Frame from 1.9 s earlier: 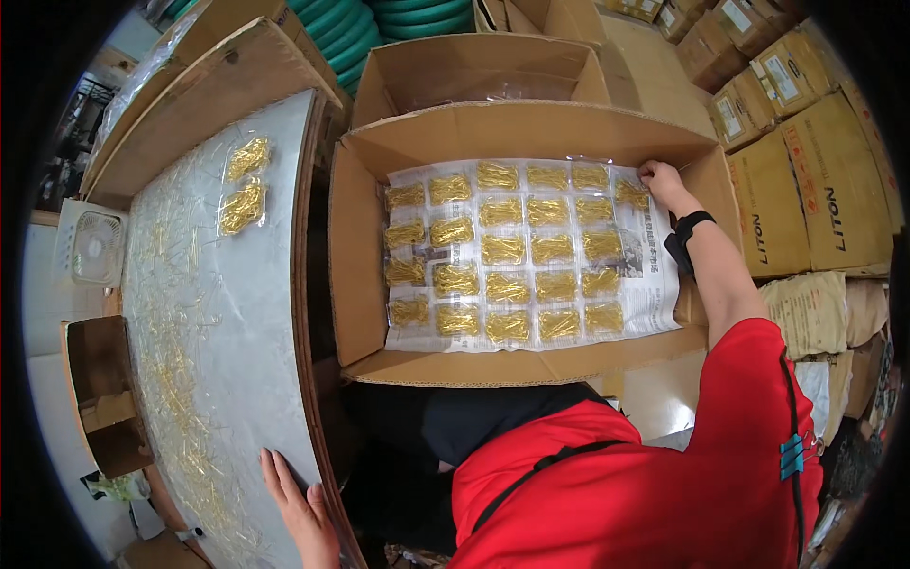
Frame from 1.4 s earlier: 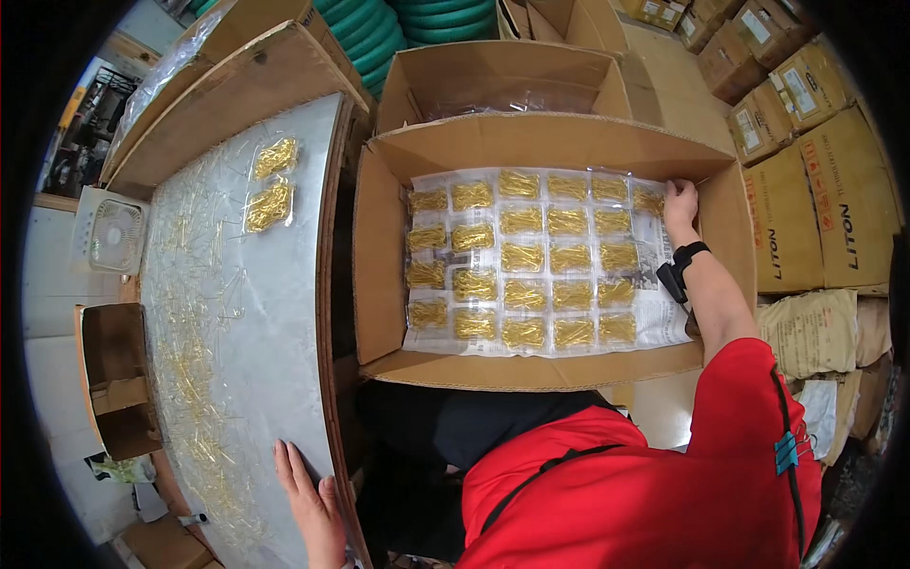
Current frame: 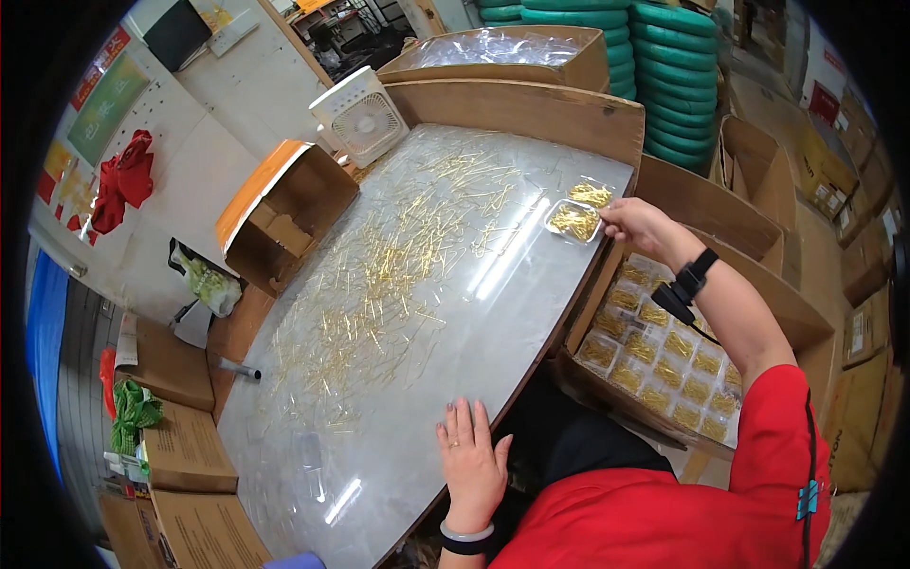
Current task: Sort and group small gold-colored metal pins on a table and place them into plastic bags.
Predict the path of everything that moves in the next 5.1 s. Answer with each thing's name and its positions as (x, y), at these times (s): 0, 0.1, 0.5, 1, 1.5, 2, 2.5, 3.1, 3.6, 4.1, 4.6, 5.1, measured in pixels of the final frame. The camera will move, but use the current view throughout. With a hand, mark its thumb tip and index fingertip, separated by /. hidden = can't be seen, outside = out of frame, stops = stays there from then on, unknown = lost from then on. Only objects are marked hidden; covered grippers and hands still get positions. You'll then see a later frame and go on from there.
clear plastic tray of gold pins: (574, 220) (573, 238) (517, 351) (503, 361) (502, 362) (501, 360) (506, 359) stops
clear plastic tray of gold pins: (590, 193) (590, 193) (512, 304) (489, 321) (487, 320) (485, 321) (487, 317) (488, 313) (490, 311) (486, 307) (486, 321) (485, 323)
left hand: (504, 437)/(476, 404) (504, 432)/(475, 403) (512, 381)/(466, 360) (511, 376)/(465, 352) (485, 376)/(464, 347) (471, 362)/(466, 353) (474, 358)/(473, 351) (499, 351)/(488, 326) (495, 357)/(496, 333) (479, 362)/(473, 334) (488, 372)/(491, 344) (489, 376)/(491, 346)
right hand: (600, 210)/(598, 217) (599, 225)/(600, 232) (541, 318)/(546, 325) (521, 326)/(524, 332) (523, 320)/(527, 330) (519, 320)/(526, 330) (520, 318)/(524, 325) (508, 289)/(498, 274) (504, 287)/(502, 271) (502, 282)/(503, 276) (517, 315)/(523, 319) (513, 328)/(525, 334)

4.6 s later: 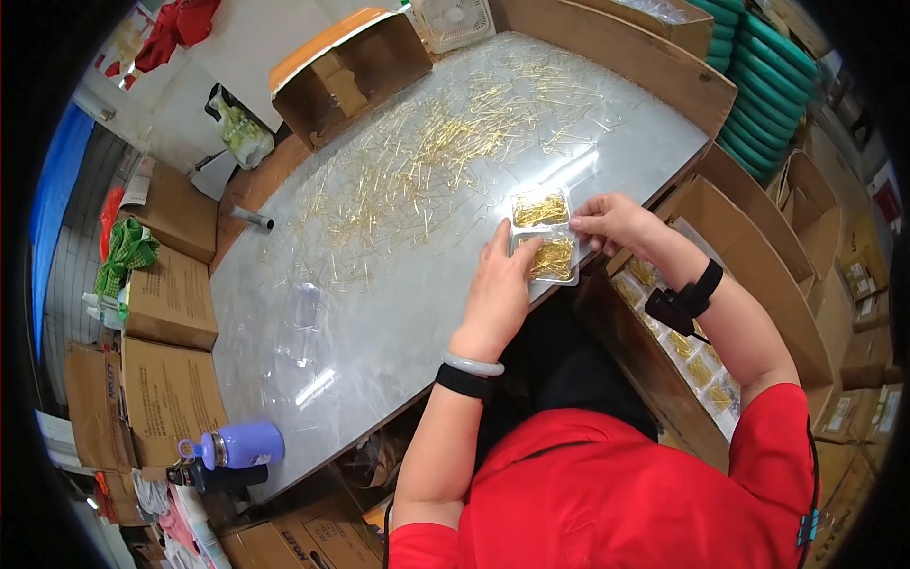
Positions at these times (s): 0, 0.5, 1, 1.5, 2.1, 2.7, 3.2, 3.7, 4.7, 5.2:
clear plastic tray of gold pins: (552, 259) (551, 260) (544, 254) (542, 256) (540, 253) (537, 254) (645, 272) (741, 409) (728, 420) (740, 373)
clear plastic tray of gold pins: (540, 212) (539, 213) (533, 210) (532, 210) (528, 208) (527, 211) (647, 217) (758, 385) (746, 397) (750, 348)
left hand: (524, 266)/(536, 238) (524, 271)/(535, 241) (523, 262)/(518, 231) (524, 263)/(514, 230) (536, 266)/(511, 227) (534, 267)/(509, 227) (480, 280)/(463, 242) (407, 315)/(392, 285) (416, 319)/(402, 286) (419, 328)/(404, 299)
right hand: (568, 221)/(571, 229) (560, 232)/(570, 242) (556, 221)/(561, 236) (552, 217)/(559, 231) (547, 220)/(553, 232) (547, 221)/(552, 236) (673, 243)/(672, 257) (762, 401)/(758, 410) (747, 413)/(744, 420) (758, 339)/(759, 339)

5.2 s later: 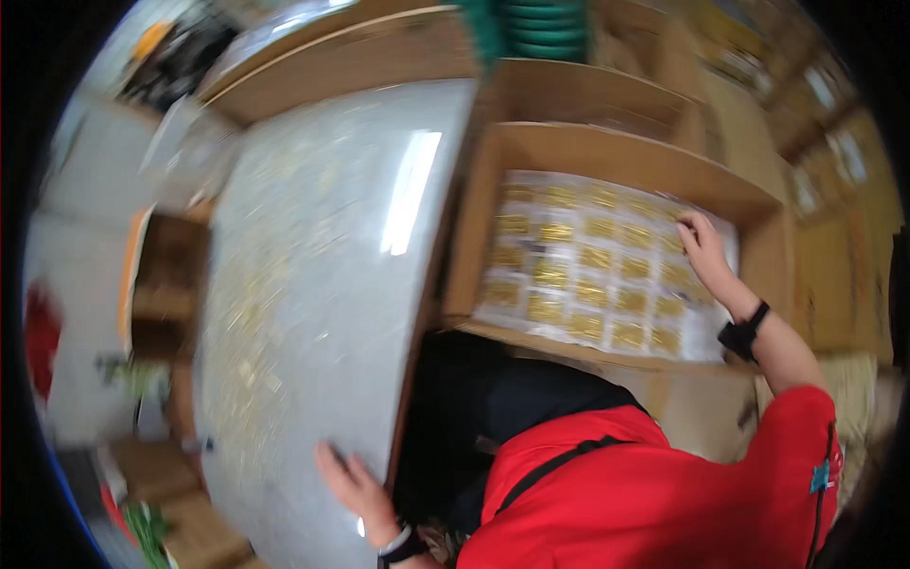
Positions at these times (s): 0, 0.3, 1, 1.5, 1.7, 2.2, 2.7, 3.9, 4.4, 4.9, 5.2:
small bunch of gold pins: hidden hidden hidden hidden hidden (306, 408) (307, 423) (350, 481) (350, 492) (358, 495) (352, 473)
left hand: (351, 458)/(325, 444) (361, 441)/(331, 431) (364, 495)/(332, 495) (380, 478)/(333, 488) (390, 467)/(336, 473) (385, 473)/(335, 475) (376, 480)/(330, 480) (376, 486)/(322, 482) (369, 502)/(345, 496) (384, 496)/(329, 490) (394, 480)/(336, 472)
right hand: (677, 230)/(678, 227) (417, 321)/(391, 305) (326, 436)/(295, 423) (341, 445)/(305, 427) (368, 453)/(330, 441) (353, 445)/(328, 438) (348, 445)/(325, 440) (376, 482)/(331, 472) (370, 491)/(330, 481) (378, 489)/(337, 489) (385, 477)/(331, 457)

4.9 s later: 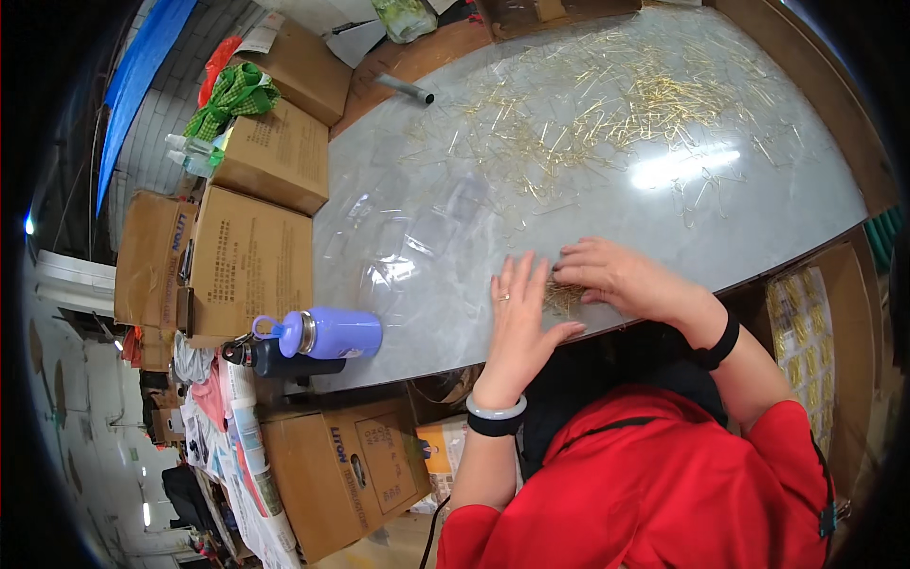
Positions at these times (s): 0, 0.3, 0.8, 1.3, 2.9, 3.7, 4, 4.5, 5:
small bunch of gold pins: (562, 296) (590, 277) (603, 275) (605, 279) (579, 292) (572, 288) (575, 283) (579, 289) (592, 289)
left hand: (573, 321)/(543, 261) (598, 321)/(572, 259) (600, 305)/(585, 259) (591, 313)/(585, 259) (593, 312)/(556, 242) (558, 303)/(542, 256) (572, 301)/(558, 273) (568, 302)/(555, 265) (585, 311)/(571, 264)
right hand: (586, 313)/(559, 271) (619, 314)/(612, 248) (618, 324)/(629, 284) (614, 335)/(619, 323) (598, 317)/(575, 261) (595, 307)/(578, 269) (596, 300)/(578, 259) (600, 302)/(583, 269) (601, 313)/(592, 263)

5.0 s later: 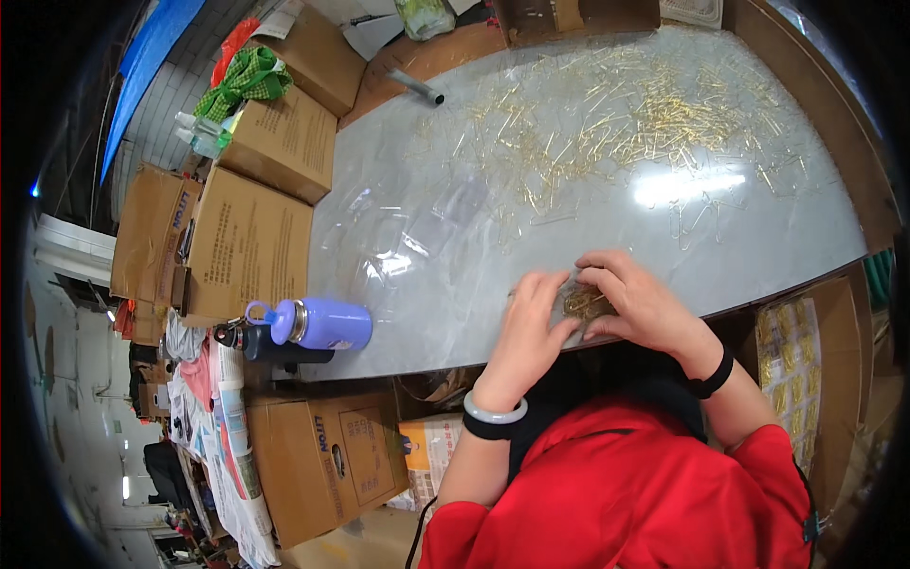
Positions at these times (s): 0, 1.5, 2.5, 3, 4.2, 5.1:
small bunch of gold pins: (582, 302) (582, 305) (566, 308) (573, 303) (591, 293) (595, 287)
left hand: (573, 322)/(563, 274) (584, 317)/(566, 260) (487, 308)/(542, 241) (557, 330)/(537, 281) (525, 297)/(509, 275) (439, 227)/(439, 209)
right hand: (588, 326)/(583, 276) (599, 318)/(581, 275) (594, 313)/(583, 294) (605, 308)/(591, 287) (621, 299)/(604, 275) (616, 288)/(607, 269)

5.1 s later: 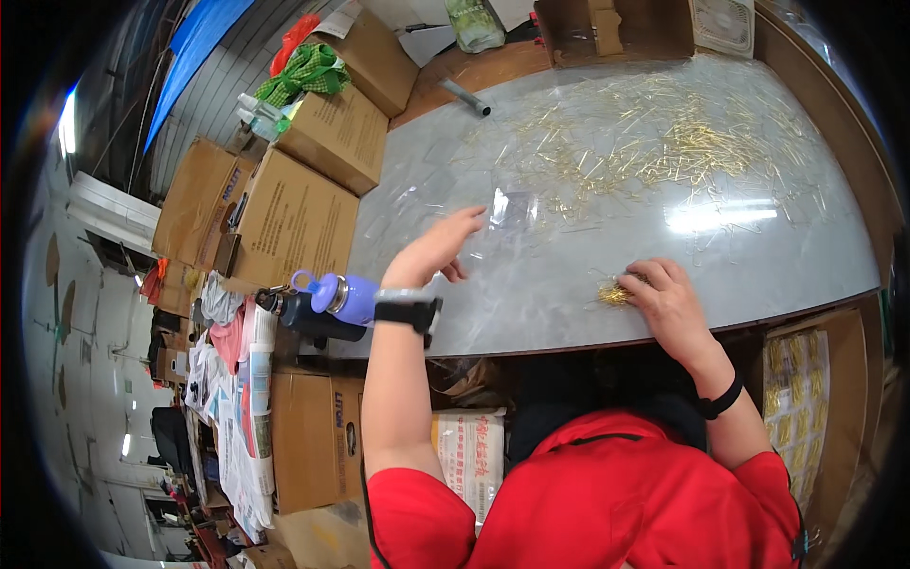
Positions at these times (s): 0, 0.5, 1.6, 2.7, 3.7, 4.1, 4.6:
small bunch of gold pins: (614, 294) (617, 293) (597, 308) (619, 308) stops
clear plastic blister tray: (466, 245) (575, 351) (599, 307) (616, 303) (623, 309) stops
left hand: (479, 225)/(480, 211) (555, 340)/(568, 321) (594, 327)/(580, 277) (618, 333)/(594, 283) (619, 341)/(605, 293) stops
right hand: (634, 298)/(627, 279) (640, 302)/(630, 280) (630, 314)/(609, 291) (650, 317)/(656, 296) (646, 289)/(649, 284) (636, 297)/(639, 287) (651, 290)/(651, 286)

